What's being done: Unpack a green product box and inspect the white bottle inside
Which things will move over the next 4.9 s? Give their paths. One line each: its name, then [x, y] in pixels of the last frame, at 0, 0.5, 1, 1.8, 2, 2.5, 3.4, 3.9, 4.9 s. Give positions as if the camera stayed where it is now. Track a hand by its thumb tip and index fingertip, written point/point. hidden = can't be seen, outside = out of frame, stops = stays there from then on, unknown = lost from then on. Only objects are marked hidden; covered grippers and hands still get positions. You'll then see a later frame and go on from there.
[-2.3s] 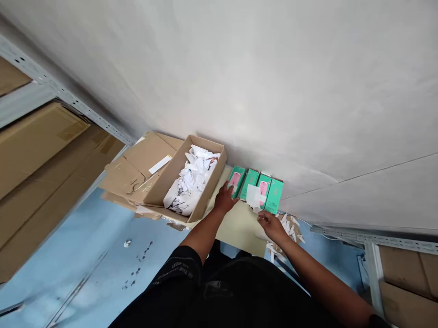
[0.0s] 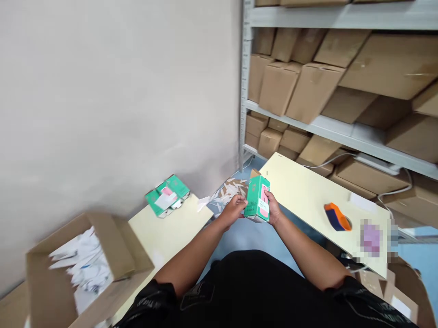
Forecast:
green product box: [258, 198] [309, 191] [305, 178] [311, 178] [314, 173] [313, 175] [314, 175] [315, 177] [316, 173]
white bottle: hidden hidden hidden hidden hidden hidden [316, 172] [318, 174] [330, 149]
left hand: [248, 201]/[246, 201] [313, 194]/[301, 187] [301, 182]/[300, 175] [308, 180]/[306, 174] [313, 172]/[312, 168] [315, 174]/[313, 171] [305, 170]/[311, 170] [318, 179]/[313, 172] [331, 139]/[332, 134]
right hand: [262, 192]/[255, 191] [313, 186]/[305, 186] [308, 177]/[310, 179] [310, 181]/[315, 180] [313, 178]/[319, 176] [312, 176]/[319, 178] [322, 181]/[317, 181] [311, 182]/[315, 175] [312, 182]/[320, 174]

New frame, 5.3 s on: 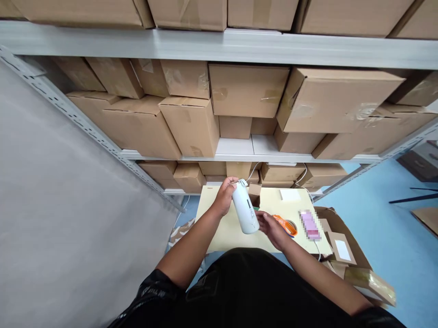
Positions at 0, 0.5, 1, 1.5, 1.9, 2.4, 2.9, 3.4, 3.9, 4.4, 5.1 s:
white bottle: [244, 208] [246, 214] [255, 199] [263, 194] [260, 197] [260, 195] [264, 197] [268, 198] [263, 198] [260, 196] [260, 191]
left hand: [236, 185]/[239, 179] [236, 188]/[243, 179] [252, 191]/[249, 180] [263, 184]/[263, 185] [262, 187]/[255, 178] [261, 186]/[254, 177] [266, 190]/[260, 181] [275, 192]/[265, 182] [269, 183]/[262, 184] unknown
right hand: [263, 214]/[255, 216] [255, 213]/[239, 218] [262, 207]/[253, 199] [270, 202]/[260, 199] [271, 202]/[262, 203] [271, 202]/[261, 203] [273, 199]/[263, 200] [276, 203]/[264, 199] [271, 198]/[262, 198] [267, 192]/[261, 192] [260, 198]/[259, 189]

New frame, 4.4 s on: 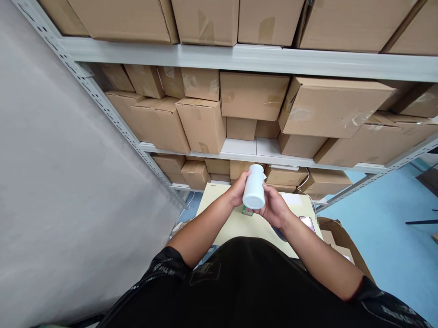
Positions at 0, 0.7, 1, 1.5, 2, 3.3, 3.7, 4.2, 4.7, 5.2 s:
green product box: [247, 210] [247, 210] [247, 210] [250, 203] [250, 204] [250, 203] stops
white bottle: [255, 188] [256, 184] [259, 182] [266, 181] [256, 186] [255, 193] [254, 195] stops
right hand: [261, 184]/[256, 185] [255, 191]/[256, 184] [259, 188]/[262, 179] [263, 185]/[268, 181] [253, 192]/[259, 187] [255, 202]/[255, 194] [255, 202]/[255, 193] [255, 202]/[254, 194] [262, 201]/[263, 197] [257, 206]/[254, 200]

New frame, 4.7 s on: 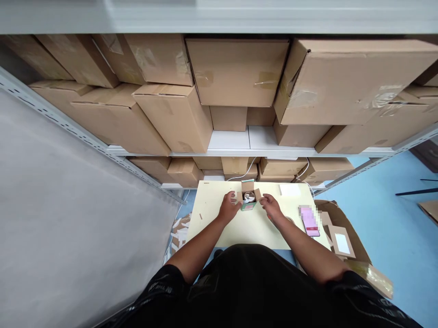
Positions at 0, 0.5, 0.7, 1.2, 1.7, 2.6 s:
green product box: [248, 199] [248, 199] [248, 200] [251, 200] [251, 200] [235, 195]
left hand: [240, 202]/[236, 193] [243, 197]/[245, 187] [246, 194]/[249, 185] [248, 202]/[251, 201] [247, 205]/[250, 206] [233, 211]/[230, 199]
right hand: [260, 200]/[261, 194] [255, 207]/[251, 199] [256, 206]/[251, 200] [258, 207]/[255, 200] [257, 208]/[254, 200] [241, 208]/[239, 198]

